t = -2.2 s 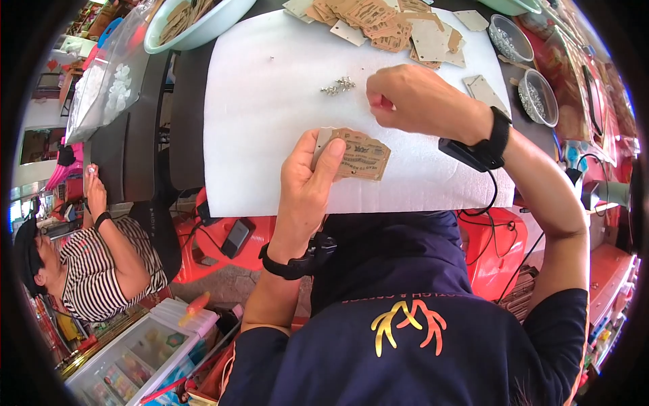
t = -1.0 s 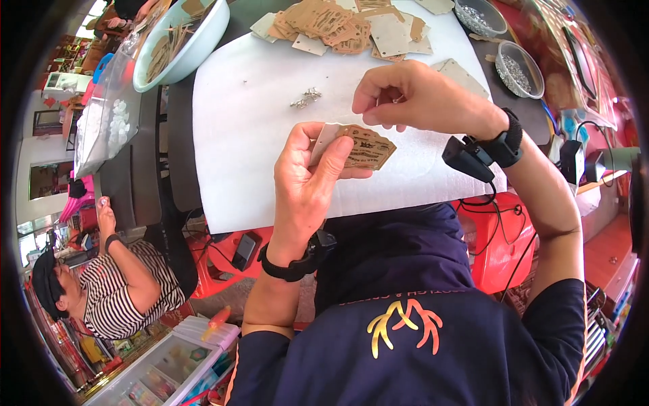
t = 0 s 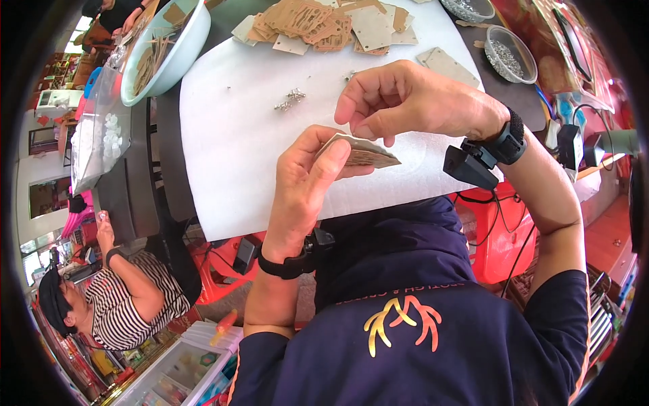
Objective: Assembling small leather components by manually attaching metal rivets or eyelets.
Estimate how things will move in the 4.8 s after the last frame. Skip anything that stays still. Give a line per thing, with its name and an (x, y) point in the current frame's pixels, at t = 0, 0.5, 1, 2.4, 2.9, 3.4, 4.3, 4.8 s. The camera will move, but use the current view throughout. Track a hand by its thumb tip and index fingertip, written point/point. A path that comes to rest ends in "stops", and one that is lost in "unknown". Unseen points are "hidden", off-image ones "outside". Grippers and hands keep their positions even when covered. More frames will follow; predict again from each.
stack of brown printed leather labels: (359, 152) (356, 152) (355, 150) (357, 145) (364, 148) (361, 156) (352, 153) (349, 143)
left hand: (337, 140)/(355, 138) (345, 142)/(354, 148) (349, 144)/(355, 146) (342, 137)/(354, 135) (359, 139)/(359, 135) (353, 146)/(347, 132) (341, 145)/(337, 125) (346, 133)/(341, 129)
right hand: (362, 133)/(345, 124) (367, 140)/(354, 139) (368, 134)/(356, 130) (368, 126)/(343, 116) (375, 126)/(348, 109) (372, 122)/(344, 110) (365, 136)/(338, 117) (366, 127)/(341, 108)

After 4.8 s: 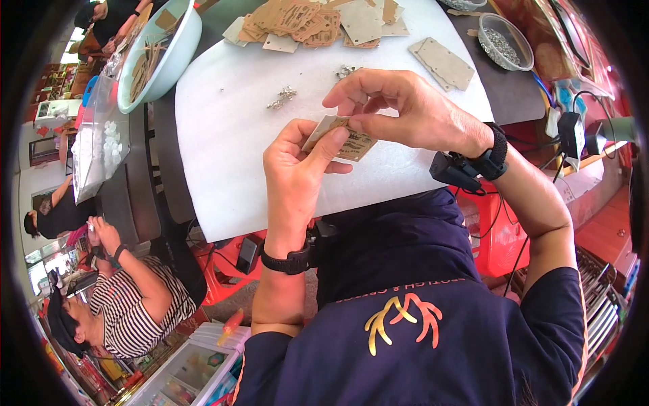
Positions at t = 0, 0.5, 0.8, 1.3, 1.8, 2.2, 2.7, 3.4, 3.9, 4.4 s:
left hand: (339, 129)/(334, 125) (344, 122)/(336, 116) (348, 124)/(334, 116) (340, 125)/(327, 123) (330, 122)/(327, 110) (330, 126)/(322, 107) (334, 127)/(315, 103) (327, 121)/(317, 103) (318, 122)/(330, 115) (314, 117)/(331, 112)
right hand: (359, 122)/(333, 104) (359, 120)/(336, 97) (354, 106)/(337, 97) (354, 119)/(333, 104) (348, 113)/(332, 96) (349, 106)/(332, 105) (344, 105)/(332, 110) (353, 117)/(328, 95) (357, 116)/(330, 95) (356, 117)/(346, 102)

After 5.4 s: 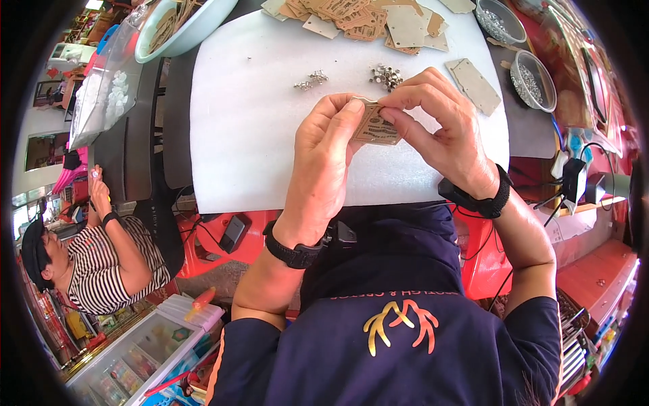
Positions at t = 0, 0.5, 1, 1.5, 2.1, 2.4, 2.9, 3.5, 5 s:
stack of brown printed leather labels: (371, 123) (378, 128) (380, 129) (380, 132) (376, 128) (381, 125) (370, 117) (376, 133) (350, 154)
left hand: (353, 102)/(367, 98) (349, 103)/(362, 100) (353, 101)/(367, 102) (352, 103)/(365, 104) (358, 105)/(374, 102) (362, 105)/(376, 94) (345, 103)/(357, 89) (339, 116)/(356, 112) (325, 139)/(336, 128)
right hand: (392, 116)/(392, 103) (390, 110)/(387, 101) (393, 113)/(391, 102) (392, 116)/(393, 105) (387, 114)/(384, 103) (387, 111)/(380, 106) (386, 119)/(378, 110) (391, 131)/(385, 128) (404, 104)/(413, 104)

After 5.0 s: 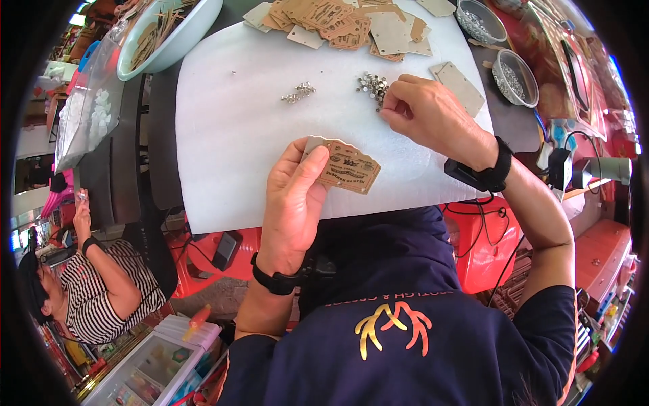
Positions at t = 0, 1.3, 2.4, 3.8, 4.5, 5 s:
stack of brown printed leather labels: (343, 164) (341, 154) (338, 155) (357, 144) stops
small silver metal rivet: (378, 110) (404, 118) (355, 113) (355, 125) (358, 122) hidden
left hand: (318, 152)/(327, 140) (317, 139)/(323, 129) (321, 139)/(327, 128) (350, 130)/(353, 117) (352, 128)/(355, 118) (353, 129)/(350, 123)
right hand: (392, 111)/(400, 110) (413, 117)/(415, 122) (366, 113)/(370, 107) (370, 130)/(367, 119) (368, 126)/(371, 118) (371, 125)/(368, 118)

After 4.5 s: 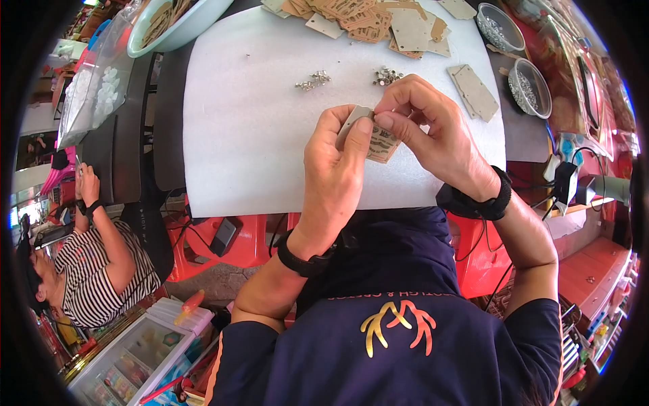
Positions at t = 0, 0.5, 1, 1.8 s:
stack of brown printed leather labels: (372, 136) (375, 137) (370, 145) (354, 129)
small silver metal rivet: (373, 116) hidden hidden (345, 98)
left hand: (367, 121)/(370, 111) (367, 122)/(364, 116) (359, 128)/(353, 118) (326, 108)/(325, 97)
right hand: (383, 121)/(386, 112) (386, 119)/(384, 112) (375, 128)/(380, 121) (390, 137)/(390, 151)

